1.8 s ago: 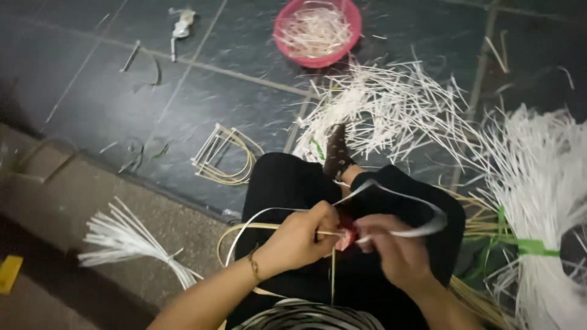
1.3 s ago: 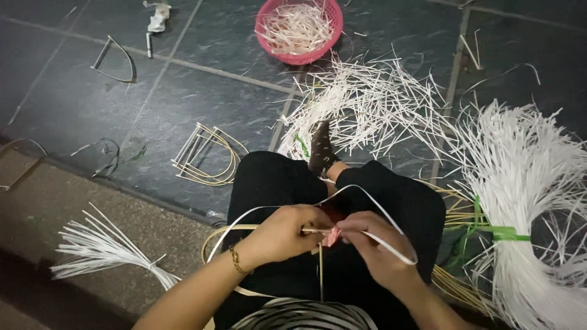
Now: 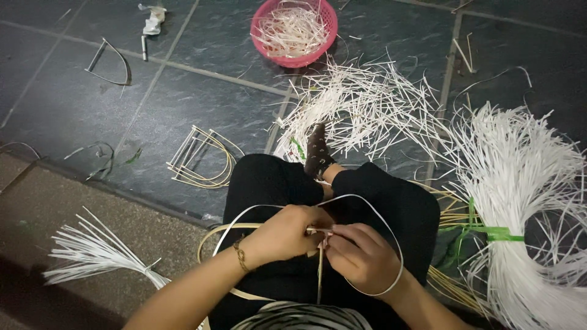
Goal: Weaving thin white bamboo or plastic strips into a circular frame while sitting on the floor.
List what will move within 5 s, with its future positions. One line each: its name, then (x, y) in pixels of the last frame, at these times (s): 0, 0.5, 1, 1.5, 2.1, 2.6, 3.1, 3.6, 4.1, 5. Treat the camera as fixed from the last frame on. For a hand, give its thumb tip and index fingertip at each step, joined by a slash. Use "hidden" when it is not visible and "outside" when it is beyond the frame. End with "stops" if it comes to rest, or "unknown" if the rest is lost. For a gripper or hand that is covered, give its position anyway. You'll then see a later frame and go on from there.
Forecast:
long white weaving strip: (362, 199) (358, 212) (341, 189) (335, 209) (305, 211) (380, 193) (333, 193) (325, 163) (342, 164) (325, 152)
left hand: (322, 239)/(329, 229) (321, 236)/(328, 231) (319, 233)/(324, 227) (315, 234)/(319, 229) (329, 247)/(325, 245) (327, 238)/(321, 234) (325, 253)/(318, 250) (305, 233)/(315, 232) (317, 244)/(322, 240) (309, 238)/(313, 234)
right hand: (329, 254)/(328, 248) (339, 215)/(335, 210) (344, 230)/(340, 223) (338, 249)/(332, 231) (335, 252)/(342, 250) (345, 238)/(367, 247) (312, 210)/(313, 221) (321, 238)/(314, 227) (320, 225)/(327, 229) (305, 246)/(302, 247)

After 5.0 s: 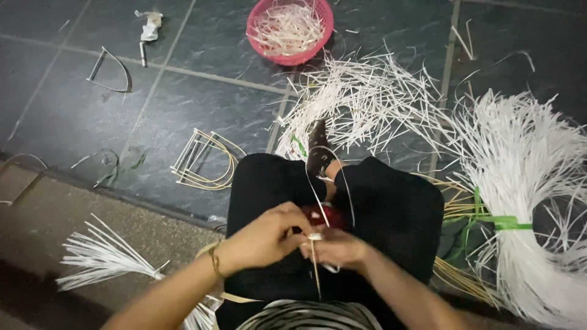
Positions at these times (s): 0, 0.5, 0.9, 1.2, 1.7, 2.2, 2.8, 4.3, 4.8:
D-shaped bamboo frame: (273, 257) (274, 257) (269, 249) (273, 254) (277, 260) (276, 255) (259, 233) (303, 236) (269, 227)
long white weaving strip: (321, 151) (305, 184) (433, 210) (386, 207) (357, 181) (396, 195) (408, 190) (360, 217) (354, 249)
left hand: (305, 239)/(310, 234) (304, 237)/(310, 234) (298, 220)/(293, 221) (315, 228)/(304, 222) (308, 236)/(311, 223) (308, 234)/(309, 228) (273, 180)/(268, 180) (309, 207)/(299, 204) (269, 194)/(261, 191)
right hand: (306, 247)/(302, 247) (309, 254)/(305, 249) (497, 217)/(489, 214) (333, 215)/(334, 234) (307, 232)/(315, 234) (329, 218)/(332, 233) (536, 204)/(519, 196) (324, 241)/(310, 220) (422, 248)/(418, 240)

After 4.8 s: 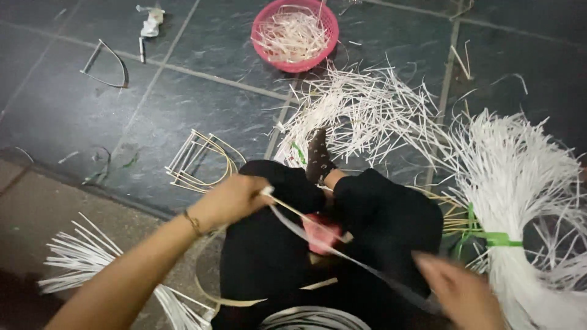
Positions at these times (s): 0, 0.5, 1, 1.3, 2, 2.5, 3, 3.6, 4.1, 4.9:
D-shaped bamboo frame: (271, 234) (299, 269) (287, 258) (291, 261) (284, 256) (291, 273) (288, 260) (293, 265) (295, 268) (286, 262)
long white weaving strip: (353, 261) (343, 292) (345, 281) (323, 286) (301, 300) (338, 287) (296, 274) (303, 281) (302, 273) (367, 264)
left hand: (272, 201)/(264, 197) (308, 256)/(301, 248) (297, 234)/(291, 229) (301, 241)/(298, 235) (297, 235)/(285, 228) (292, 267)/(293, 246) (291, 241)/(285, 235) (304, 251)/(297, 246) (301, 254)/(295, 255) (301, 242)/(291, 240)
right hand: (422, 265)/(418, 256) (327, 263)/(320, 266) (323, 262)/(310, 248) (318, 261)/(303, 247) (295, 277)/(283, 250) (296, 230)/(298, 246) (307, 293)/(302, 292) (306, 304)/(301, 319) (303, 292)/(294, 286) (303, 274)/(297, 287)

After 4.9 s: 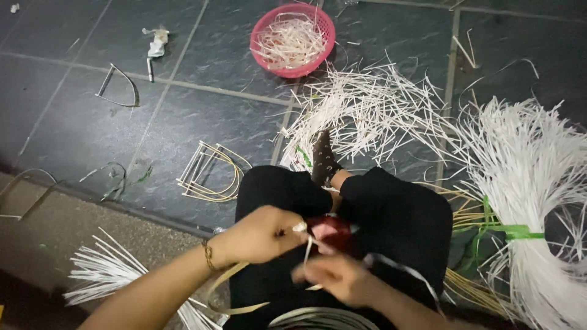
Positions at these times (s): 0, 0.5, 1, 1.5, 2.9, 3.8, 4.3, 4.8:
D-shaped bamboo frame: (289, 261) (273, 263) (269, 257) (283, 277) (295, 277) (283, 257) (284, 265) (282, 258)
long white weaving strip: (371, 259) (336, 236) (316, 265) (338, 289) (390, 257) (318, 232) (322, 231) (329, 250)
left hand: (302, 240)/(293, 239) (279, 237)/(282, 239) (283, 226)/(273, 225) (289, 269)/(283, 260) (299, 274)/(287, 263) (287, 244)/(285, 238) (300, 264)/(288, 257) (290, 248)/(286, 242)
right hand: (307, 273)/(303, 286) (318, 223)/(316, 235) (330, 273)/(322, 268) (333, 251)/(317, 237) (337, 238)/(337, 239) (321, 237)/(325, 248) (334, 231)/(324, 230) (341, 262)/(319, 245)

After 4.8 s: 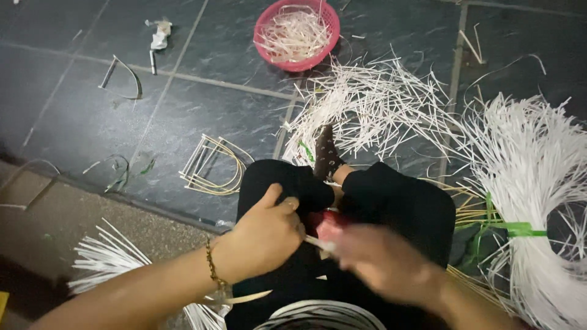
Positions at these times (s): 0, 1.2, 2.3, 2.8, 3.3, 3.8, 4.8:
D-shaped bamboo frame: (284, 255) (288, 256) (294, 260) (295, 279) (282, 260) (288, 259) (284, 262)
long white weaving strip: (332, 248) (336, 243) (316, 268) (333, 252) (338, 260) (321, 289) (330, 271)
left hand: (293, 245)/(289, 239) (299, 253)/(290, 249) (307, 252)/(299, 247) (305, 290)/(298, 280) (302, 259)/(293, 257) (300, 256)/(291, 249) (314, 268)/(311, 264)
right hand: (345, 259)/(322, 242) (351, 257)/(325, 240) (319, 279)/(313, 285) (338, 258)/(343, 269) (344, 259)/(337, 260) (339, 309)/(326, 305) (327, 266)/(317, 277)

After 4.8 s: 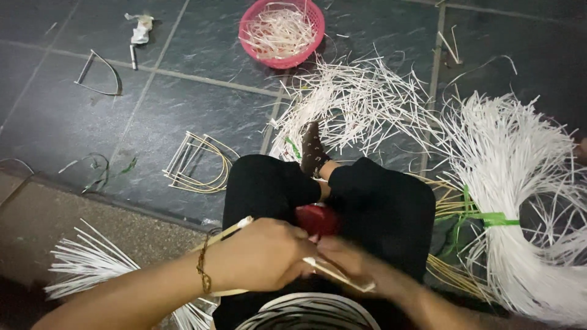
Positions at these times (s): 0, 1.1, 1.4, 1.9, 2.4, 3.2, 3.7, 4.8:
D-shaped bamboo frame: (275, 257) (271, 257) (262, 256) (263, 253) (265, 256) (260, 259) (255, 259) (253, 270)
long white weaving strip: (321, 266) (311, 284) (323, 264) (308, 276) (319, 266) (322, 270) (320, 245) (325, 274)
left hand: (306, 262)/(303, 258) (300, 257)/(292, 251) (297, 260)/(287, 254) (301, 250)/(294, 246) (306, 267)/(308, 261) (304, 271)/(301, 264) (308, 277)/(309, 265) (309, 301)/(299, 289)
right hand: (318, 261)/(308, 271) (317, 313)/(315, 325) (336, 273)/(328, 275) (316, 303)/(303, 299) (319, 278)/(317, 284) (318, 274)/(310, 274) (330, 235)/(327, 245) (328, 290)/(330, 296)

